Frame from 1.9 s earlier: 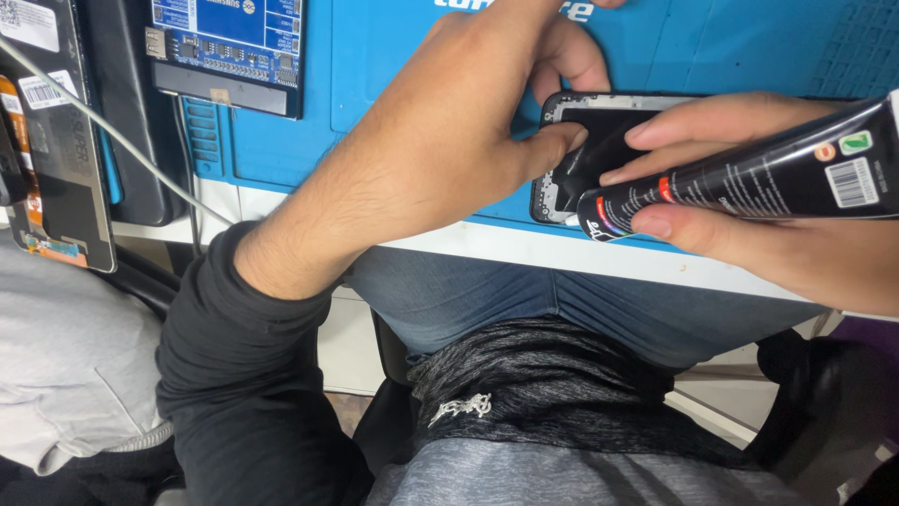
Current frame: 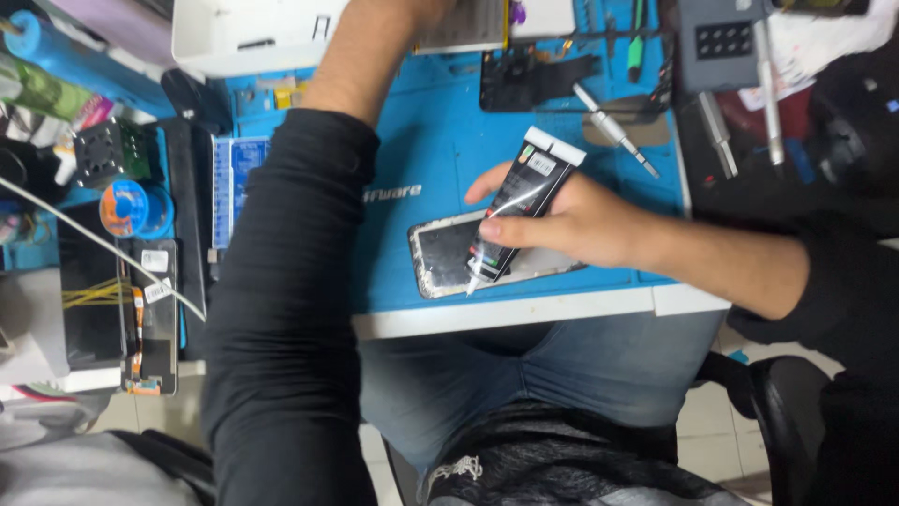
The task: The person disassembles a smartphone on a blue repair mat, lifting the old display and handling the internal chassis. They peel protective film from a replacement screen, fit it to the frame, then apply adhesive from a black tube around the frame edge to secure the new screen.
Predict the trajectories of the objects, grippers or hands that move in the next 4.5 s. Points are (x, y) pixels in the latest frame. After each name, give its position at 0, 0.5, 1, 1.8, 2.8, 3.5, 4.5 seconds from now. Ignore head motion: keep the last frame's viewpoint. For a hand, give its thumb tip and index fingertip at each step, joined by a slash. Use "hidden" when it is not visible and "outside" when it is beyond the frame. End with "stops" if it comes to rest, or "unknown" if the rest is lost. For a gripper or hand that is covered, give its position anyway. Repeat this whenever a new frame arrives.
black adhesive tube: (523, 207) (526, 199) (530, 199) (628, 153) (625, 144) (605, 224) (588, 287)
right hand: (489, 233)/(470, 204) (481, 218)/(464, 194) (498, 223)/(480, 200) (584, 175)/(574, 116) (570, 175)/(574, 93) (558, 267)/(531, 201) (559, 315)/(530, 256)

